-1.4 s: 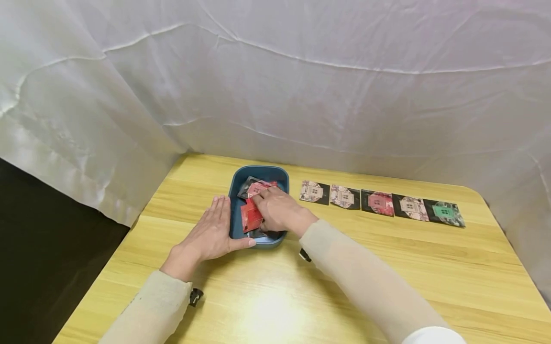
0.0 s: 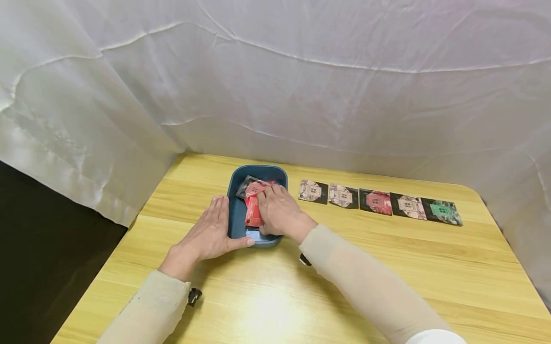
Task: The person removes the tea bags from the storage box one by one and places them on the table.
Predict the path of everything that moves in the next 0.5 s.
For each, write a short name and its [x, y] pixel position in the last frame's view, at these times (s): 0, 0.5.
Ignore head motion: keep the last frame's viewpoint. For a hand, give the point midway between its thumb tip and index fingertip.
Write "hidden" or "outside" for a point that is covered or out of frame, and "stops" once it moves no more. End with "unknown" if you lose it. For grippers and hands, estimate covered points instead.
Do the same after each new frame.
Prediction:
red and black tea bag: [254, 212] [259, 202]

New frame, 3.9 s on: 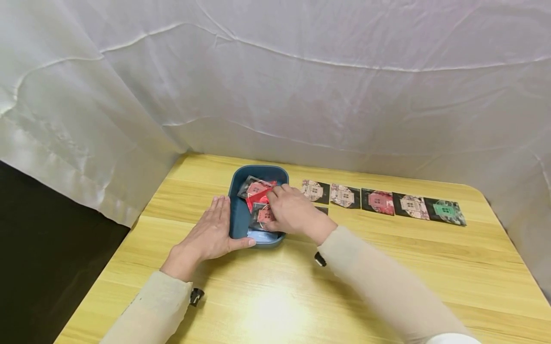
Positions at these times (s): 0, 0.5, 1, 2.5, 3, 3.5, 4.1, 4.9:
black tea bag with pink label: [263, 217] [261, 217] [261, 217] [259, 218] [258, 216] [257, 210] [278, 204] [340, 210]
right hand: [269, 211] [269, 218] [270, 218] [267, 220] [264, 217] [264, 210] [285, 207] [344, 215]

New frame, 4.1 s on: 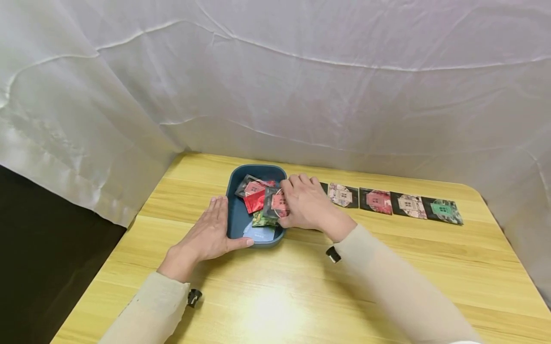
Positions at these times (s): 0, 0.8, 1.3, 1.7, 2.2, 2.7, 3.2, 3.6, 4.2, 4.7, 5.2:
black tea bag with pink label: [276, 204] [340, 210] [349, 221] [344, 221] stops
right hand: [283, 206] [342, 214] [352, 222] [347, 222] [344, 220] [346, 219] [323, 204] [286, 194] [268, 193] [266, 199] [264, 217]

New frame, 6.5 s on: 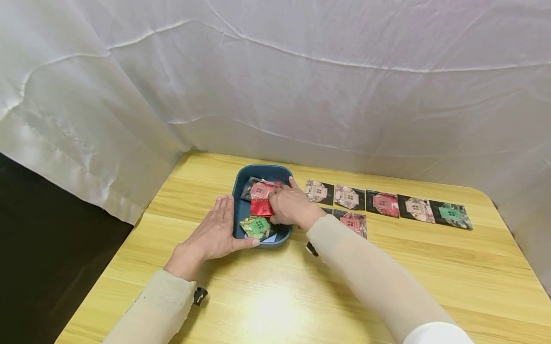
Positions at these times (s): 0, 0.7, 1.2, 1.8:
shiny red foil tea bag: [263, 207] [260, 200] [267, 198] [294, 203]
right hand: [272, 209] [269, 201] [276, 201] [301, 205]

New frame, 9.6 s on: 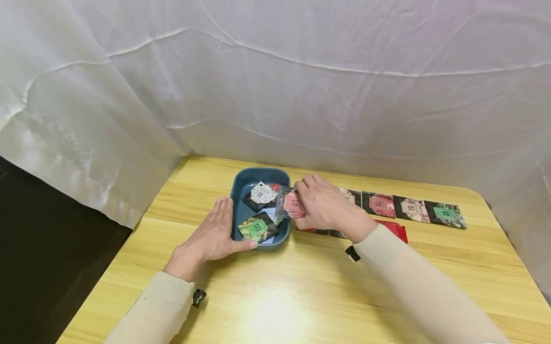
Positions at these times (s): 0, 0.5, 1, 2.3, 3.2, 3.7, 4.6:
dark tea bag with rose-red label: [292, 204] [329, 211] [364, 218] [427, 240] [422, 241] [424, 247] [424, 247]
right hand: [299, 207] [335, 213] [369, 218] [431, 239] [423, 234] [384, 214] [269, 216]

